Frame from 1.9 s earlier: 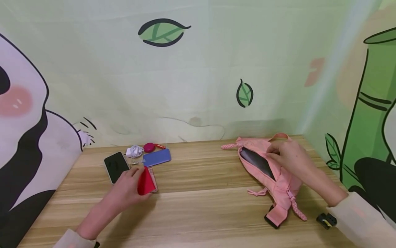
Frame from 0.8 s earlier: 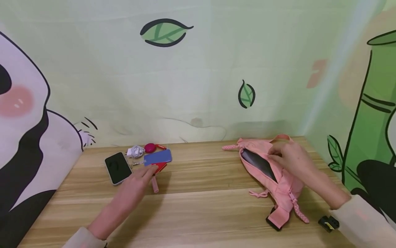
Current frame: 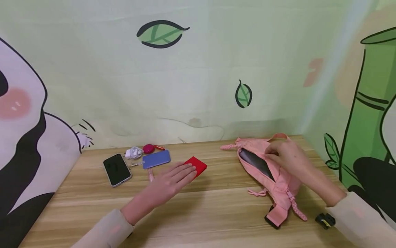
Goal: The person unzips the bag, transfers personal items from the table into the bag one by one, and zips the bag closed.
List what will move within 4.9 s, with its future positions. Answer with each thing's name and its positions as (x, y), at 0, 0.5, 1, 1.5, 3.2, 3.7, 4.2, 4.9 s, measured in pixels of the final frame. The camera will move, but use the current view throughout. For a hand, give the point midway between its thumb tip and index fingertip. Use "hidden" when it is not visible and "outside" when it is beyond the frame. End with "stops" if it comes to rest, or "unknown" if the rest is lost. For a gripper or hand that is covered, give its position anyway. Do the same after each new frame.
red card wallet: (195, 166) (219, 165) (235, 162) (237, 158) (252, 157) (258, 160) hidden hidden

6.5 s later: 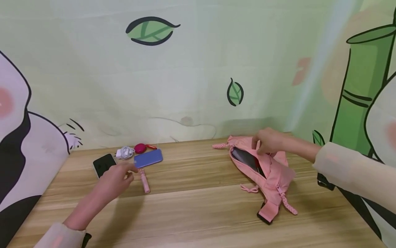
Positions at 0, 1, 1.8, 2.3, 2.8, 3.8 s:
left hand: (138, 170) (122, 166) (124, 164) (124, 164) (116, 160) (114, 170)

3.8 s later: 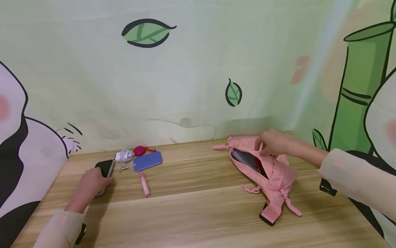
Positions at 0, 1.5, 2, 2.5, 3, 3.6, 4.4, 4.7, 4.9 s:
smartphone in light blue case: (105, 170) (102, 166) (122, 165) (155, 164) (177, 168) (200, 176) (223, 175) (231, 175) (235, 169)
left hand: (113, 174) (104, 157) (123, 154) (153, 156) (171, 159) (192, 166) (214, 166) (222, 166) (225, 160)

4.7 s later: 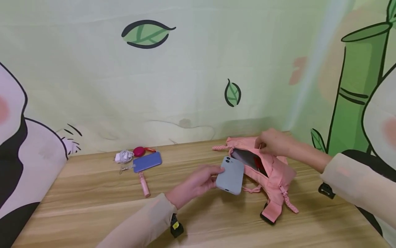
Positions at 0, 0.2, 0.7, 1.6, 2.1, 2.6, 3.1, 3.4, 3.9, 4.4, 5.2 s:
smartphone in light blue case: (231, 175) (235, 169) (247, 162) (252, 167) (252, 163) stops
left hand: (221, 166) (225, 160) (234, 152) (242, 155) (242, 149) (235, 159) (221, 176) (201, 171) (179, 168) unknown

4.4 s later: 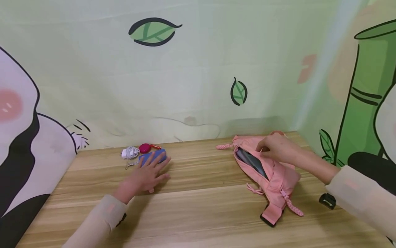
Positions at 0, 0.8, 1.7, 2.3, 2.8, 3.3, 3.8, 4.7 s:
blue ID card holder: (152, 158) (158, 158) (159, 157) (160, 158) (161, 157) (161, 154) (161, 149) (193, 157)

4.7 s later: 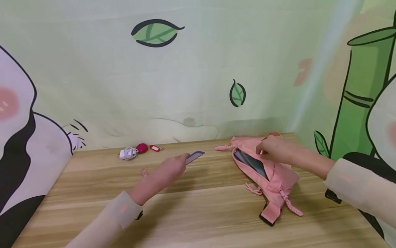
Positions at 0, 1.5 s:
blue ID card holder: (194, 157) (212, 154)
left hand: (185, 157) (207, 153)

